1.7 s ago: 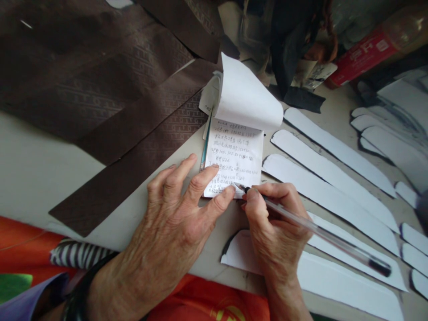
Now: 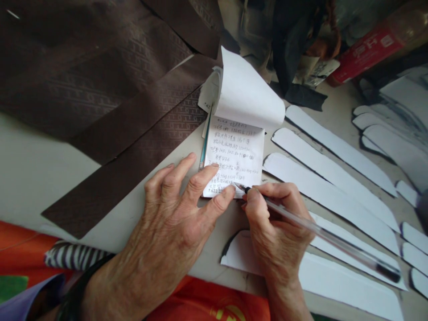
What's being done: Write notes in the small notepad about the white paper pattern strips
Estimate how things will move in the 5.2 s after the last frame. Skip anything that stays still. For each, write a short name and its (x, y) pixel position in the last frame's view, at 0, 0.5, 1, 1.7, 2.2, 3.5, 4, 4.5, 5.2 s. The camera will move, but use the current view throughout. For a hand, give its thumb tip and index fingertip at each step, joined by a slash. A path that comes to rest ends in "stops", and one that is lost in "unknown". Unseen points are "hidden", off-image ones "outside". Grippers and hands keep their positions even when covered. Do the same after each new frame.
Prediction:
clear ballpoint pen with black grip: (314, 229) (315, 229) (316, 231) (317, 232) (318, 233) (317, 233) (322, 236) stops

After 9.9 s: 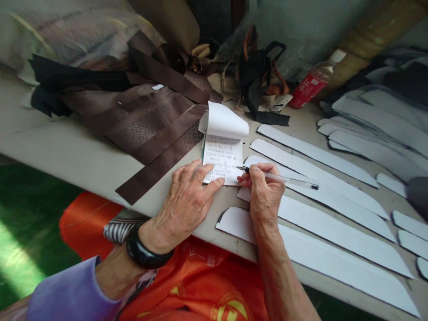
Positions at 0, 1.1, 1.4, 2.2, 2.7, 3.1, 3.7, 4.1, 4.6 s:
clear ballpoint pen with black grip: (278, 177) (277, 178) (283, 179) (299, 179) (289, 178) (290, 178) (288, 177) (287, 176) (285, 177)
right hand: (252, 166)/(253, 170) (250, 166)/(252, 172) (258, 163)/(261, 170) (265, 162)/(265, 164) (259, 166)/(261, 168) (262, 167)/(264, 167) (262, 167)/(263, 166) (260, 167)/(263, 166) (253, 167)/(258, 169)

